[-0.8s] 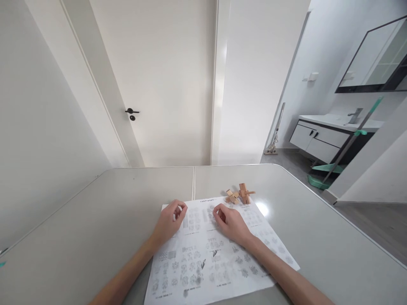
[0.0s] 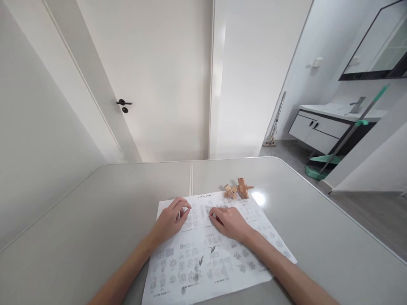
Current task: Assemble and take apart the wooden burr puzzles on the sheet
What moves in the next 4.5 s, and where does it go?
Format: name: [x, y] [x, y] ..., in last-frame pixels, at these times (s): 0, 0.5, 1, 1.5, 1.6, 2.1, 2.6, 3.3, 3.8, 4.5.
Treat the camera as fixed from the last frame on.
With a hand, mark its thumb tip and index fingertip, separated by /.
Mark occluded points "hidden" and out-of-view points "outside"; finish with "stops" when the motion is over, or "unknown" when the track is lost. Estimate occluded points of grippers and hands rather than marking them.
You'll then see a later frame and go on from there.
brown wooden cross puzzle: [243, 188] [243, 188] [243, 188] [243, 188] [243, 188] [243, 188] [243, 188] [242, 184] [240, 184] [200, 213]
left hand: [186, 212]/[190, 212] [179, 197]/[179, 198] [175, 196]/[174, 197] [179, 202]/[179, 203] [179, 203]/[180, 204] [179, 204]/[179, 205] [179, 205]/[179, 206] [179, 206]/[180, 207] [179, 207]/[180, 208] [198, 243]/[200, 202]
right hand: [213, 215]/[212, 220] [216, 213]/[214, 217] [214, 212]/[213, 216] [215, 213]/[213, 217] [215, 213]/[213, 217] [221, 193]/[221, 202] [240, 184]/[236, 193] [240, 184]/[238, 192] [237, 185]/[239, 194] [205, 224]/[206, 232]

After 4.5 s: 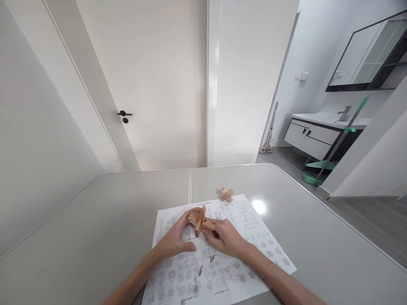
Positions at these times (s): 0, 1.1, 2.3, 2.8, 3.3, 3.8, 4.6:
left hand: [198, 251]/[200, 210] [201, 243]/[196, 210] [198, 252]/[198, 213] [201, 253]/[197, 211] [200, 245]/[197, 212] [196, 224]/[200, 225] [195, 222]/[196, 223]
right hand: [205, 232]/[206, 240] [207, 221]/[214, 235] [206, 226]/[211, 236] [207, 226]/[207, 233] [208, 224]/[209, 230] [210, 221]/[209, 229] [207, 228]/[206, 234]

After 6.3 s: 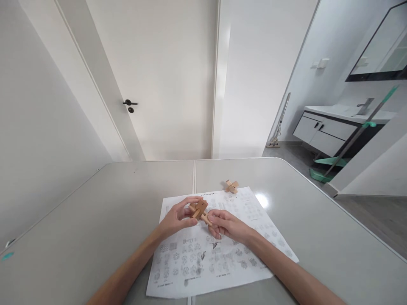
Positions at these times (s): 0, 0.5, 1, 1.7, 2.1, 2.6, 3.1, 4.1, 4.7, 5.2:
brown wooden cross puzzle: [201, 213] [205, 200] [202, 202] [197, 209] [199, 218] [208, 207] [201, 205] [199, 218] [189, 212] [186, 210]
brown notched wooden slat: [199, 208] [183, 202] [174, 200] [165, 201] [158, 202] stops
brown slotted wooden slat: hidden [204, 198] [202, 201] [198, 209] [198, 218] [187, 208] [188, 213] [192, 219] [185, 214] [182, 213]
left hand: [198, 221]/[201, 203] [186, 198]/[189, 199] [177, 195]/[176, 202] [183, 200]/[185, 194] [199, 240]/[203, 205] [194, 224]/[192, 198] [193, 226]/[191, 201] [200, 237]/[200, 205] [190, 217]/[195, 208] [192, 214]/[195, 207]
right hand: [210, 218]/[212, 227] [214, 206]/[214, 215] [212, 208]/[212, 218] [209, 215]/[212, 224] [208, 218]/[213, 227] [218, 206]/[224, 215] [211, 207]/[212, 215] [210, 216]/[208, 219] [208, 224]/[197, 218] [209, 224]/[200, 220]

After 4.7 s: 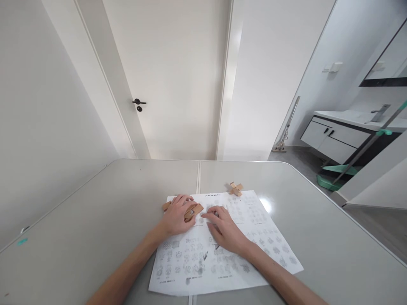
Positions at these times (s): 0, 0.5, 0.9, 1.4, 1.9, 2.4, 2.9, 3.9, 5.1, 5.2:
brown wooden cross puzzle: [196, 210] [193, 208] hidden hidden hidden [180, 206] stops
brown slotted wooden slat: [189, 213] [186, 211] hidden hidden hidden hidden [175, 202] stops
pale wooden burr puzzle: [235, 189] [235, 189] [235, 189] [235, 189] [233, 187] [216, 197] [204, 215] [203, 221] stops
left hand: [194, 216]/[199, 207] [196, 213]/[199, 206] [188, 209]/[191, 207] [188, 209]/[193, 208] [188, 209]/[193, 207] [196, 213]/[198, 201] [208, 225]/[210, 206] [208, 235]/[207, 209] [208, 240]/[211, 220] [208, 238]/[211, 218]
right hand: [212, 224]/[201, 218] [212, 224]/[204, 219] [212, 224]/[204, 219] [225, 202]/[233, 188] [228, 200]/[232, 187] [223, 198]/[220, 202] [214, 213]/[211, 217] [210, 226]/[205, 228] [209, 231]/[207, 233] [208, 231]/[207, 232]

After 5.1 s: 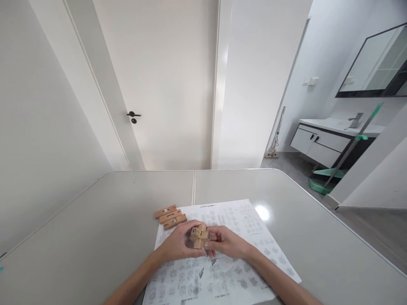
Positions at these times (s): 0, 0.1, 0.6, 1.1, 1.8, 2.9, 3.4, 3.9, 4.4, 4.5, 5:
right hand: [205, 246]/[203, 247] [204, 246]/[204, 247] [204, 247]/[204, 250] [204, 246]/[204, 249] [202, 247]/[203, 249] [202, 248]/[203, 249] [202, 246]/[204, 249] [201, 246]/[205, 248] [201, 247]/[204, 244] [200, 246]/[205, 242] [206, 243]/[211, 237]

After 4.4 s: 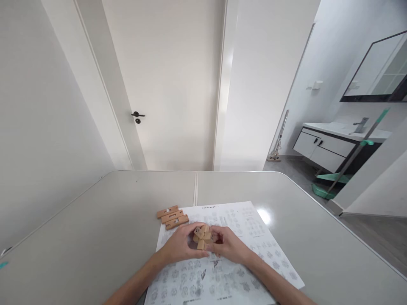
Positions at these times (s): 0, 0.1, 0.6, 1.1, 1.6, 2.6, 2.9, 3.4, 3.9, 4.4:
pale wooden burr puzzle: [203, 236] [204, 236] [203, 235] [201, 232] [202, 230] [201, 229] [194, 219] [198, 222] [198, 224] [202, 228]
pale notched wooden block: hidden hidden hidden hidden hidden [212, 236] [212, 233] [207, 242] [205, 249] [205, 249]
left hand: [211, 257]/[210, 232] [211, 256]/[210, 233] [211, 255]/[209, 233] [210, 249]/[207, 229] [209, 244]/[206, 230] [208, 241]/[204, 236] [198, 222]/[199, 222] [202, 231]/[199, 226] [205, 233]/[201, 227] [207, 241]/[203, 233]
right hand: [204, 247]/[207, 245] [203, 247]/[208, 243] [209, 243]/[213, 238] [208, 238]/[210, 236] [209, 235]/[210, 234] [207, 245]/[204, 225] [208, 243]/[207, 220] [202, 260]/[201, 221] [208, 234]/[203, 222] [210, 234]/[205, 229]

